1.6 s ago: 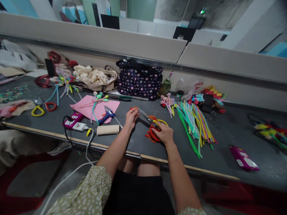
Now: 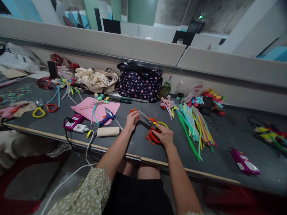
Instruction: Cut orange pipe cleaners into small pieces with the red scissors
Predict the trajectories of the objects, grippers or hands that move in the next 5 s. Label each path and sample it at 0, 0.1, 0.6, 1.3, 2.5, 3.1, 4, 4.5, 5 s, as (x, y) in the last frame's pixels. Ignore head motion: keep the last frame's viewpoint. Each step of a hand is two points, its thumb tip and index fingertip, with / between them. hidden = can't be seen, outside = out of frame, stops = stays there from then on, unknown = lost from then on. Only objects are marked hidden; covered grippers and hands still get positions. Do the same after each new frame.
red and yellow scissors: (152, 125) (152, 125) (152, 125) (152, 126) (151, 126) (151, 127) (154, 122) (161, 128) (166, 127)
left hand: (140, 113)/(138, 112) (140, 113)/(138, 112) (139, 113)/(138, 112) (139, 113)/(138, 112) (140, 113)/(139, 113) (140, 113)/(139, 113) (145, 119)/(144, 112) (136, 117)/(135, 114) (141, 123)/(141, 121)
right hand: (153, 130)/(156, 123) (153, 130)/(155, 123) (153, 130)/(155, 124) (153, 129)/(156, 124) (152, 131)/(154, 126) (152, 131)/(153, 126) (154, 127)/(158, 121) (161, 131)/(165, 127) (165, 131)/(169, 128)

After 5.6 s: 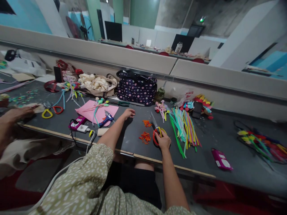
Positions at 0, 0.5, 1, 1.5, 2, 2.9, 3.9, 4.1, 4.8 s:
red and yellow scissors: (157, 128) (157, 130) (157, 129) (158, 128) (151, 132) (146, 132) (147, 133) (146, 131) (145, 125)
left hand: (135, 114)/(134, 111) (129, 112)/(128, 110) (139, 120)/(139, 120) (146, 126)/(148, 127) (138, 119)/(137, 119) (136, 120)/(136, 120) (136, 120)/(136, 120) (134, 120)/(134, 119) (133, 120)/(133, 119)
right hand: (156, 132)/(160, 130) (155, 133)/(160, 130) (156, 132)/(160, 129) (156, 132)/(160, 130) (152, 134)/(155, 130) (147, 137)/(151, 132) (148, 137)/(149, 132) (148, 134)/(149, 129) (146, 128)/(149, 124)

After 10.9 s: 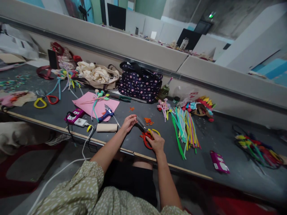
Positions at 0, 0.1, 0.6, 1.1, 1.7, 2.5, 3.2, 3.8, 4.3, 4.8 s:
red and yellow scissors: (147, 131) (147, 131) (147, 131) (147, 131) (147, 130) (151, 119) (156, 126) stops
left hand: (137, 118)/(136, 116) (137, 118)/(136, 116) (137, 118)/(136, 116) (137, 118)/(136, 117) (137, 118)/(136, 117) (142, 127)/(144, 126) (142, 123)/(141, 123) (143, 119)/(145, 117) stops
right hand: (147, 136)/(150, 131) (147, 136)/(150, 130) (147, 136)/(149, 131) (147, 136)/(149, 131) (148, 135)/(150, 131) (151, 122)/(156, 119) (154, 129)/(159, 126) stops

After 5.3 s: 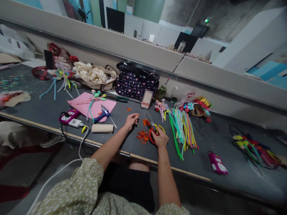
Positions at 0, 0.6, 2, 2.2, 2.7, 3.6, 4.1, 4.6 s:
red and yellow scissors: (153, 126) (147, 127) (147, 128) (147, 128) (147, 128) (146, 128) (143, 122) (143, 121)
short orange pipe cleaner piece: (139, 115) (136, 116) (135, 115) (135, 115) (135, 115) (134, 115) (130, 114) (129, 113)
left hand: (139, 116)/(138, 115) (136, 116)/(136, 114) (136, 116)/(134, 115) (136, 116)/(135, 115) (137, 116)/(136, 115) (135, 116)/(134, 115) (131, 113)/(129, 112) (130, 114)/(128, 113)
right hand: (152, 130)/(156, 127) (147, 133)/(150, 128) (147, 133)/(150, 128) (147, 133)/(150, 128) (147, 133)/(150, 127) (146, 132)/(148, 127) (143, 127)/(145, 122) (143, 125)/(147, 121)

